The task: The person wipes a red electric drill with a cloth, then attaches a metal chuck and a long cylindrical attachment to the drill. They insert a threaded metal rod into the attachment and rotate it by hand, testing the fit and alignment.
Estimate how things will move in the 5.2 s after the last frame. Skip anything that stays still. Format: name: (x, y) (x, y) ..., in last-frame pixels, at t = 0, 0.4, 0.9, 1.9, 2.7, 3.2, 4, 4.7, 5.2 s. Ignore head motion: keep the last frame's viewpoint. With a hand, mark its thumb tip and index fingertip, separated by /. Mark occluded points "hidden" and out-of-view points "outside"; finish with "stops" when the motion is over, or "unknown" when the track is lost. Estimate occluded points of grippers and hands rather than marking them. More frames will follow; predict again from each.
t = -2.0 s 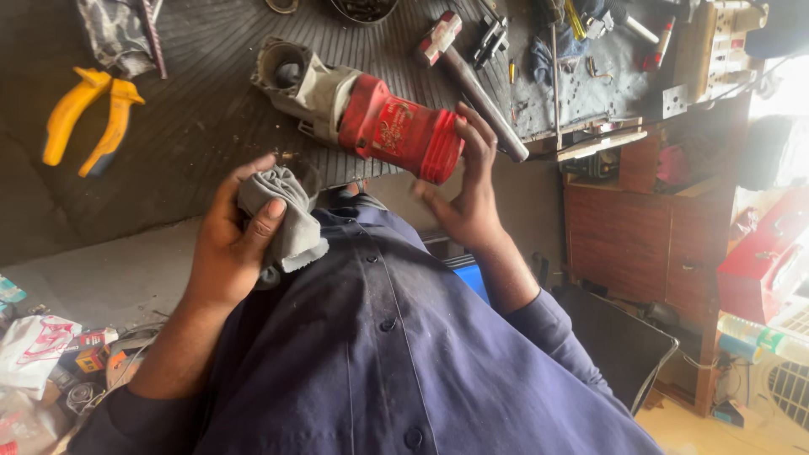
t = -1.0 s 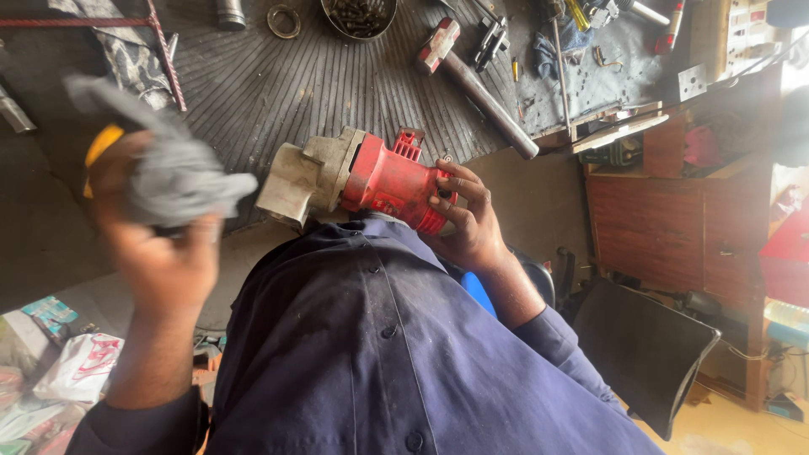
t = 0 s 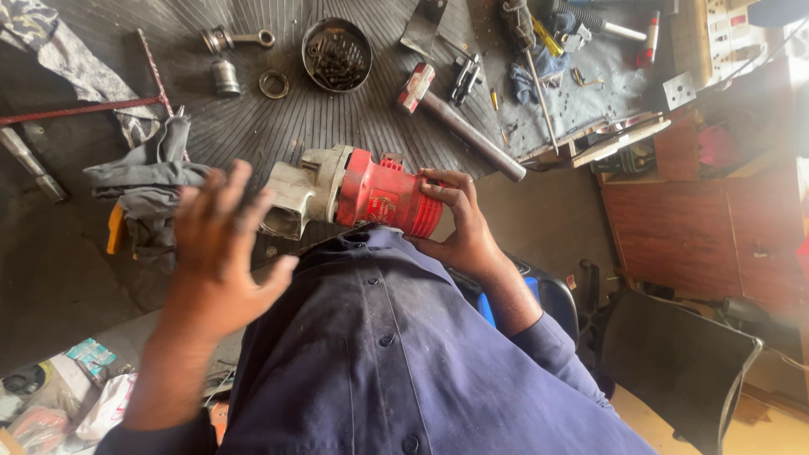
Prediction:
red electric drill body with grey gear housing: (351, 192) (373, 168) (424, 127) (454, 145) (445, 163) (475, 159) (469, 158) (469, 152) (470, 148)
small metal piston with connecting rod: (234, 39) (234, 39) (234, 39) (234, 39) (275, 80) (339, 244) (349, 235) (354, 226) (359, 214)
left hand: (288, 257)/(263, 190) (340, 193)/(301, 141) (374, 131)/(329, 102) (417, 180)/(448, 150) (292, 90)/(269, 77) (354, 249)/(343, 230) (375, 217)/(367, 198) (380, 211)/(378, 189) (385, 199)/(383, 175)
right hand: (409, 238)/(426, 187) (429, 213)/(442, 149) (488, 156)/(489, 82) (460, 188)/(451, 85) (455, 210)/(473, 152) (502, 199)/(502, 158) (495, 198)/(481, 157) (494, 193)/(484, 142) (494, 185)/(481, 142)

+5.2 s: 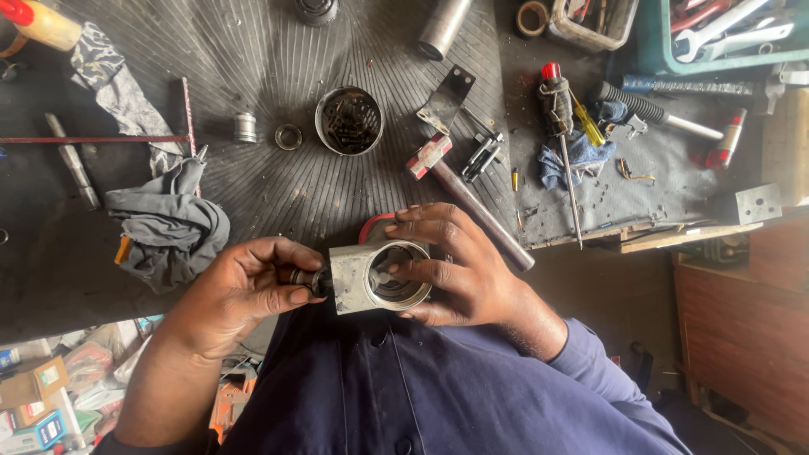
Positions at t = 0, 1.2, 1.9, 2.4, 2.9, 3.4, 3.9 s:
red electric drill body with grey gear housing: (382, 269) (377, 268) (363, 274) (357, 268) (347, 268) stops
small metal piston with connecting rod: (316, 281) (313, 280) (300, 265) (296, 274) (288, 279) stops
left hand: (301, 293)/(314, 264) (298, 295)/(305, 266) (281, 273)/(290, 249) (280, 278)/(291, 260) (288, 291)/(293, 268) (293, 293)/(300, 269) (284, 306)/(287, 265)
right hand: (400, 315)/(395, 266) (396, 310)/(393, 260) (372, 310)/(370, 268) (360, 311)/(372, 256) (374, 303)/(356, 254) (383, 310)/(365, 279) (372, 306)/(375, 278)

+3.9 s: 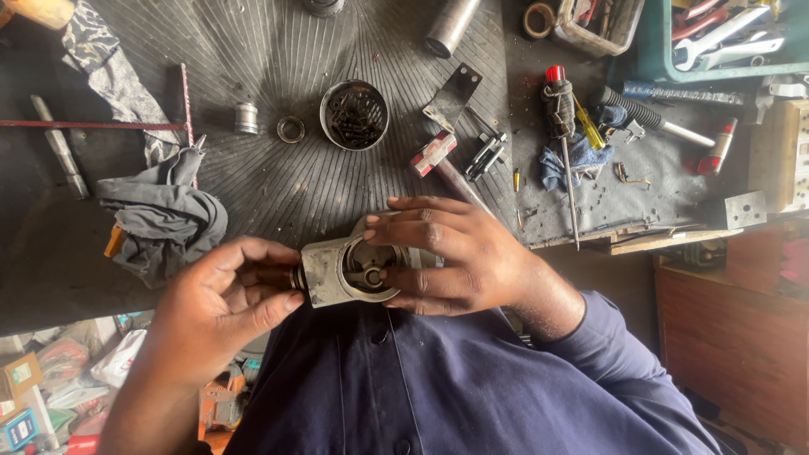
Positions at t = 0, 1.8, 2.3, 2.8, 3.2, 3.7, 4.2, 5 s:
red electric drill body with grey gear housing: (356, 267) (434, 276) (390, 294) (336, 314) (335, 305) (328, 307) (325, 307) (372, 303)
small metal piston with connecting rod: (297, 276) (395, 302) (358, 316) (291, 322) hidden hidden hidden hidden
long metal cylinder attachment: (453, 25) hidden (225, 285) (199, 327) (206, 330) (212, 327) (235, 321) (306, 319)
right hand: (386, 303)/(390, 275) (404, 338)/(439, 268) (374, 351)/(401, 277) (318, 362)/(322, 291) (315, 352)/(319, 279) (309, 353)/(311, 283) (306, 350)/(300, 283) (345, 346)/(350, 265)

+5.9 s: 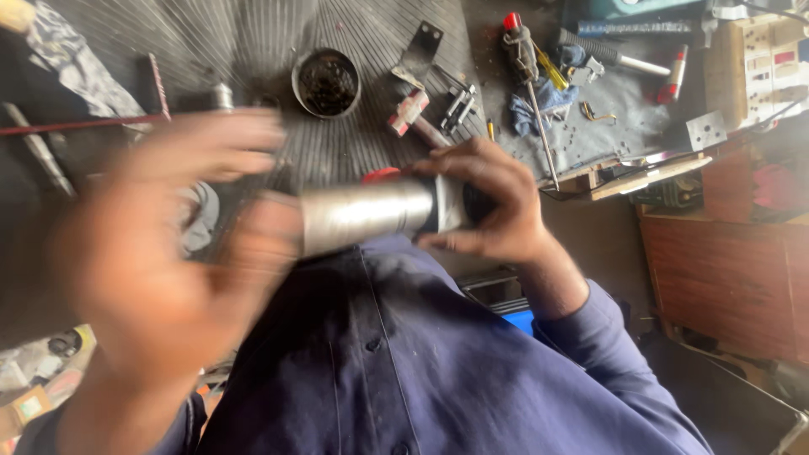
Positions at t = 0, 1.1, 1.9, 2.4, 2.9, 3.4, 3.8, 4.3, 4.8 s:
red electric drill body with grey gear housing: (436, 202) (331, 213) (294, 257) (293, 262) (291, 261) (291, 256) (297, 253) stops
long metal cylinder attachment: (367, 211) (408, 148) (345, 284) (363, 278) (366, 276) (368, 261) (370, 253) (381, 253) (389, 266)
left hand: (340, 246)/(294, 162) (405, 199)/(378, 153) (359, 268)/(319, 225) (369, 277)/(327, 224) (366, 278)/(325, 222) (366, 274)/(320, 223) (365, 269)/(337, 200) (371, 268)/(341, 206) (369, 276)/(348, 210)
right hand: (422, 244)/(431, 166) (409, 204)/(393, 165) (391, 264)/(355, 214) (396, 264)/(360, 215) (394, 265)/(360, 214) (392, 231)/(367, 201) (398, 259)/(374, 200) (400, 253)/(371, 201) (403, 263)/(378, 208)

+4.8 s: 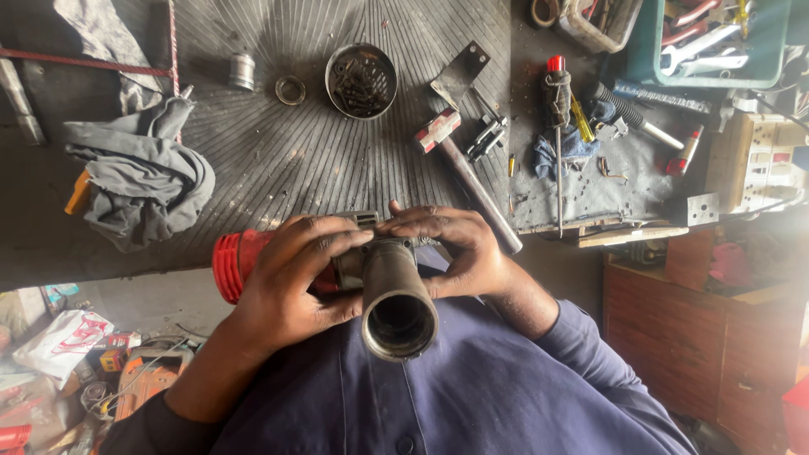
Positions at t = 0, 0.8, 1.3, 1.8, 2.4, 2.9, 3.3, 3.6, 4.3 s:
red electric drill body with grey gear housing: (303, 263) (302, 263) (305, 256) (299, 251) (295, 256) (293, 260) (294, 252) (296, 242) (272, 232)
long metal cylinder attachment: (396, 298) (355, 324) (357, 324) (346, 326) (359, 308) (333, 314) (335, 306) (369, 282) (373, 230)
small dark bolt: hidden hidden hidden hidden (375, 219) hidden hidden hidden (351, 204)
left hand: (372, 304)/(366, 233) (363, 70)/(357, 80) (350, 74)/(344, 84) (366, 71)/(365, 77) (384, 202)/(399, 195) (394, 242)/(396, 229) (383, 234)/(391, 190) (346, 177)/(339, 119) (281, 281)/(253, 175)
right hand: (409, 297)/(395, 234) (395, 310)/(372, 245) (402, 298)/(377, 233) (395, 294)/(369, 227) (400, 285)/(380, 219) (392, 288)/(375, 227) (392, 287)/(374, 222) (402, 275)/(379, 211) (359, 244)/(341, 205)

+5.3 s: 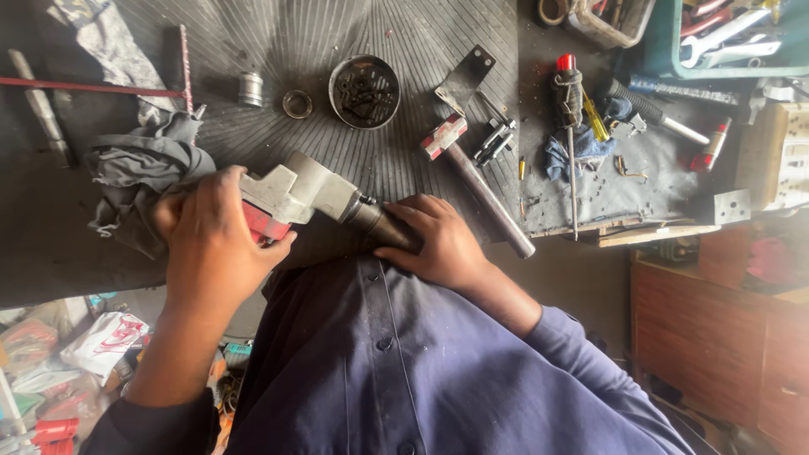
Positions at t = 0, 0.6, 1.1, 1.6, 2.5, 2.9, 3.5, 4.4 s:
red electric drill body with grey gear housing: (263, 209) (268, 206) (252, 222) (244, 221) stops
red threaded T-handle rod: (94, 87) (94, 87) (76, 86) (91, 62) (487, 268) (449, 247) (450, 245) (454, 237)
left hand: (290, 236)/(239, 169) (289, 247)/(237, 172) (68, 122)/(65, 104) (79, 174)/(78, 150) (464, 271)/(472, 256) (459, 260)/(467, 251) (456, 258)/(465, 251) (481, 270)/(486, 256)
right hand: (382, 252)/(390, 206) (370, 256)/(380, 213) (367, 264)/(376, 242) (364, 350)/(397, 299) (543, 342)/(529, 322) (534, 321)/(527, 314) (530, 318)/(521, 310) (548, 293)/(533, 319)

